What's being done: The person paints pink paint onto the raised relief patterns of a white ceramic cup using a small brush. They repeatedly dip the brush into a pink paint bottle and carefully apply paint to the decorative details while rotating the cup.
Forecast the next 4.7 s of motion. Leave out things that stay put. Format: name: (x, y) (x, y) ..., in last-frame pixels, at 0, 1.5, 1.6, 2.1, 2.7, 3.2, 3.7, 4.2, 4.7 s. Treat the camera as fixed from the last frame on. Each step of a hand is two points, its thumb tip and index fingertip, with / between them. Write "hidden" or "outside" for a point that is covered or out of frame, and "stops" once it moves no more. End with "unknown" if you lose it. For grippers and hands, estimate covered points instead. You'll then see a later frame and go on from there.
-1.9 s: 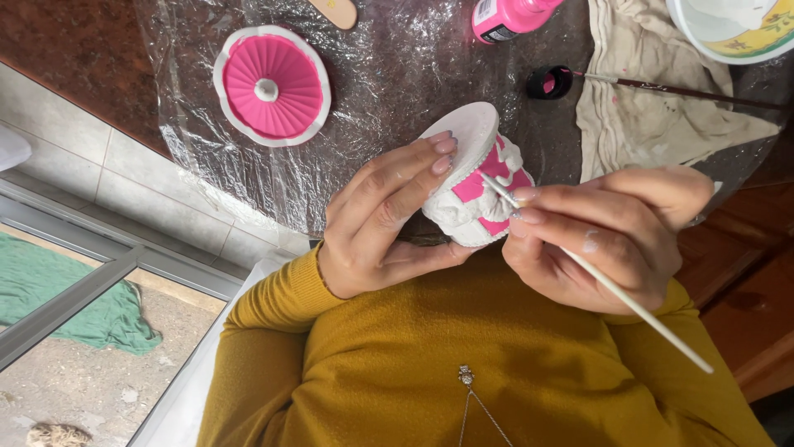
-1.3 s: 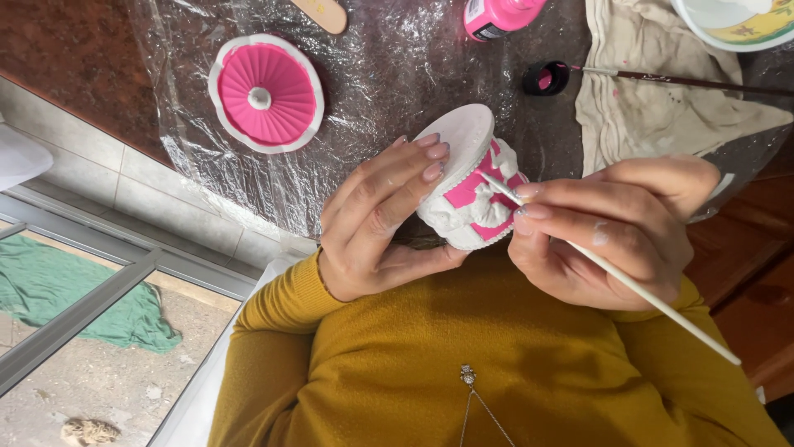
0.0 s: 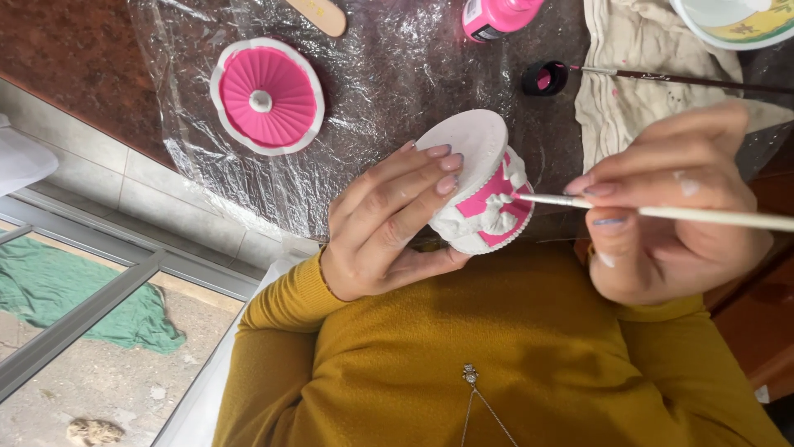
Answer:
white and pink ceramic cup: (476, 183) (459, 188) (458, 189) (459, 188) (464, 186) (466, 185) (465, 186) (468, 188) (472, 186)
thin white-handled paintbrush: (660, 212) (626, 240) (626, 260) (623, 245) (644, 245) (630, 253) (630, 273) (645, 218) (646, 220)
left hand: (473, 251)/(446, 186) (450, 257)/(454, 189) (450, 256)/(453, 190) (452, 254)/(455, 188) (481, 248)/(447, 195) (475, 246)/(452, 198) (475, 248)/(449, 197) (472, 252)/(445, 201) (470, 254)/(447, 200)
right hand: (600, 207)/(591, 193) (553, 237)/(535, 219) (544, 247)/(523, 231) (555, 233)/(534, 220) (602, 235)/(584, 222) (570, 234)/(548, 218) (562, 242)/(542, 227) (589, 209)/(559, 199) (588, 209)/(548, 204)

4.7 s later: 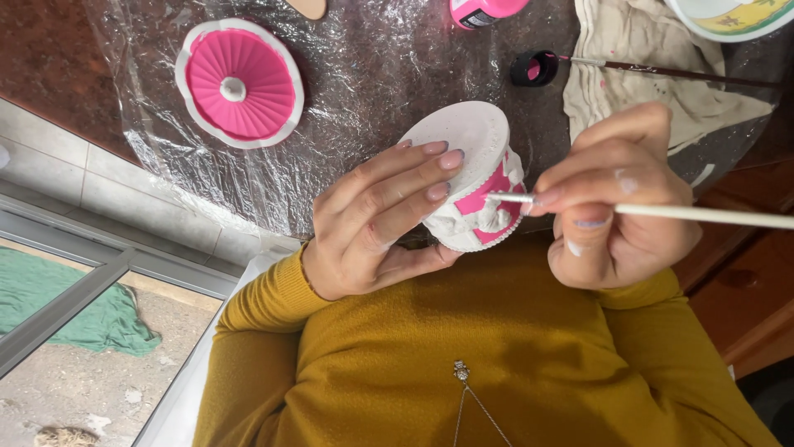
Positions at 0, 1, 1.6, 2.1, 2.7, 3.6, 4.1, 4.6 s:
thin white-handled paintbrush: (643, 210) (641, 229) (653, 206) (636, 215) (637, 210) (635, 186) stops
right hand: (586, 199)/(542, 195) (573, 226)/(540, 215) (622, 204)/(590, 189) (574, 215)/(534, 214) (586, 210)/(545, 204) (586, 186)/(586, 175) (578, 183)/(577, 178) (588, 180)/(585, 178)

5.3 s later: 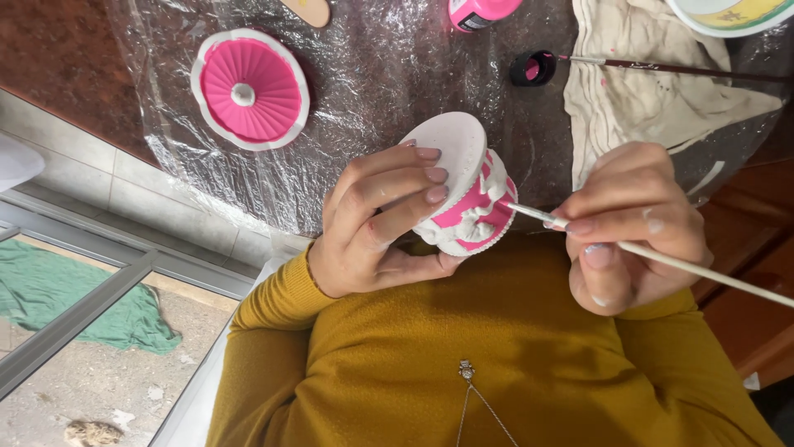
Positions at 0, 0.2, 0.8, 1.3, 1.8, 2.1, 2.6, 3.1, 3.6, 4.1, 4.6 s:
white and pink ceramic cup: (462, 185) (463, 189) (474, 192) stops
thin white-handled paintbrush: (650, 253) (619, 277) (600, 282) (598, 280) (601, 279) (601, 284) (602, 285) (605, 283) (596, 290) (617, 302) (607, 305)
left hand: (462, 257)/(436, 195) (465, 264)/(433, 201) (474, 266)/(440, 211) (472, 264)/(441, 211) (472, 264)/(441, 211) (472, 266)/(441, 212) (480, 261)/(444, 212) stops
right hand: (598, 241)/(580, 227) (561, 251)/(559, 240) (545, 257)/(536, 244) (545, 250)/(533, 237) (539, 252)/(531, 239) (541, 256)/(529, 243) (540, 257)/(532, 244) (541, 258)/(530, 245) (535, 264)/(523, 249) (549, 266)/(533, 255) (545, 273)/(528, 263)

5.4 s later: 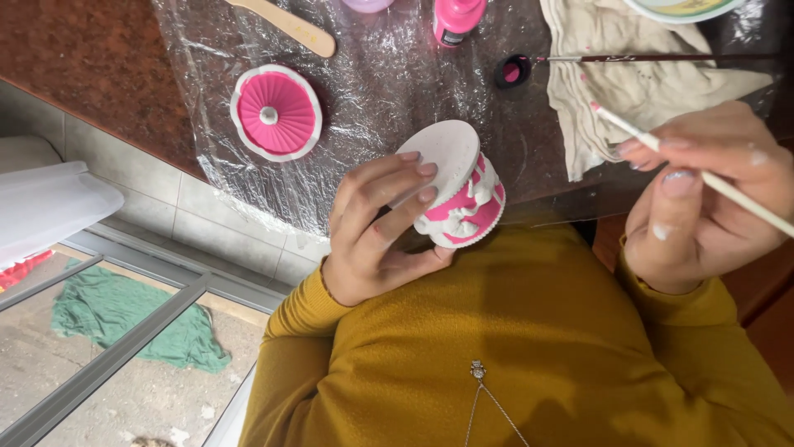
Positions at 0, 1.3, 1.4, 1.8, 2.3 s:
white and pink ceramic cup: (454, 185) (486, 343) (488, 368) (419, 221) (418, 170)
thin white-handled paintbrush: (697, 171) (515, 198) (506, 208) outside (598, 52)
left hand: (457, 249)/(428, 196) (464, 340)/(503, 352) (437, 371)/(492, 363) (397, 253)/(368, 197) (402, 224)/(376, 150)
right hand: (678, 169)/(669, 149) (522, 298)/(419, 217) (513, 314)/(406, 236) outside/(736, 31) (600, 52)/(596, 52)

